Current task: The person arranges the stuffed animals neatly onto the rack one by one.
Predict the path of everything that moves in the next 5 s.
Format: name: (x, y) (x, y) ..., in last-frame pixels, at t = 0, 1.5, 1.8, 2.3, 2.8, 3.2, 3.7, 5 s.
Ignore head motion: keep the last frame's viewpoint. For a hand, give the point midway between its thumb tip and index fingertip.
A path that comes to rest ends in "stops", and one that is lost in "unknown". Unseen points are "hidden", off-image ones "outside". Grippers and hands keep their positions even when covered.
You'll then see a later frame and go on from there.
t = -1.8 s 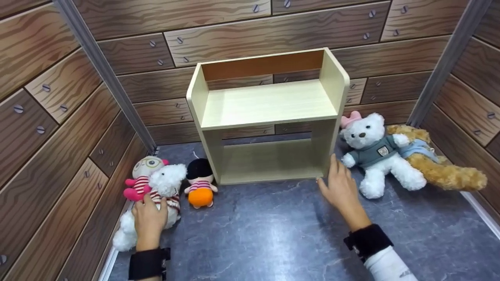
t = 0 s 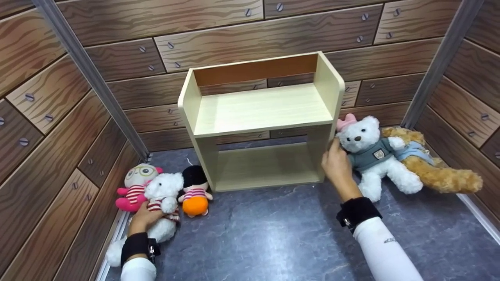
white teddy bear in red striped sweater: hidden (203, 205) (238, 194) (251, 168) (236, 152) stops

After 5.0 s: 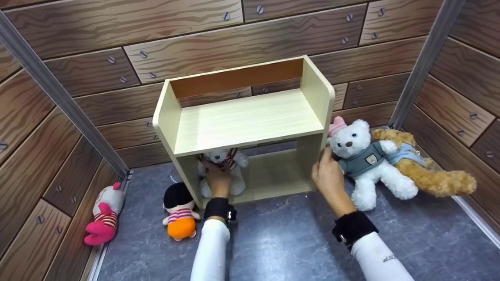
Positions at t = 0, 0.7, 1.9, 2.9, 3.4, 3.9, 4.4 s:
white teddy bear in green sweater: (365, 161) (365, 161) (365, 159) (369, 166) (373, 167) (375, 171) (361, 183)
left hand: (221, 162) (225, 172) (229, 247) (242, 258) (246, 264) (244, 251) (241, 243)
right hand: (326, 159) (326, 159) (366, 160) (375, 168) (376, 171) (378, 174) (364, 185)

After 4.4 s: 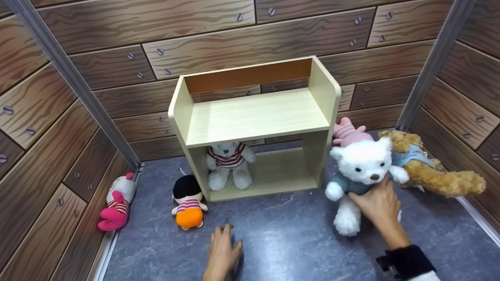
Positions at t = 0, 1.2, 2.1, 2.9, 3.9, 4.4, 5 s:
white teddy bear in green sweater: (366, 181) (281, 165) (276, 155) (268, 155) stops
left hand: (246, 235) (237, 202) (245, 192) stops
right hand: (369, 183) (291, 163) (285, 152) (273, 149) (272, 155) stops

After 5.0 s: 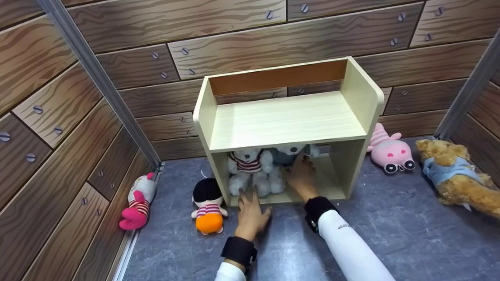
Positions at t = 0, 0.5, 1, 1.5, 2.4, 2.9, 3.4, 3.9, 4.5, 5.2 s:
brown teddy bear in blue shirt: (454, 174) (454, 174) (454, 174) (454, 174) (452, 181) (450, 186) (451, 189) (445, 195) (409, 209) (324, 214)
left hand: (270, 198) (268, 205) (270, 215) stops
right hand: (299, 160) (299, 162) (308, 171) (386, 182) (464, 185) (458, 193) (459, 194) (452, 195) (419, 205) (336, 205)

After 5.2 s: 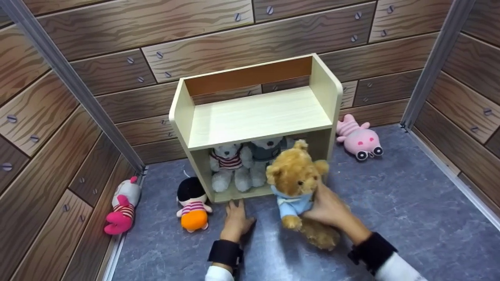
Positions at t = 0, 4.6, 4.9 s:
brown teddy bear in blue shirt: (301, 201) (294, 154) (293, 153)
left hand: (256, 209) (286, 156) (287, 156)
right hand: (311, 192) (308, 153) (307, 152)

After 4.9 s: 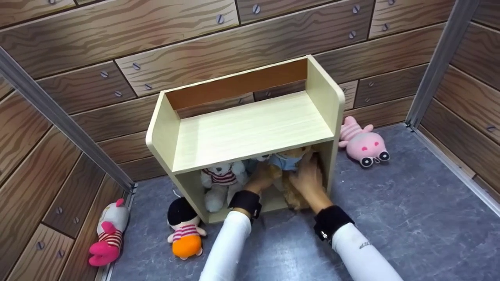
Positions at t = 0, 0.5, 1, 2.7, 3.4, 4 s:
left hand: (286, 168) (285, 174) (291, 187) (252, 200) (259, 194) (262, 191)
right hand: (307, 162) (303, 159) (301, 158) (301, 160) (288, 179) (279, 185)

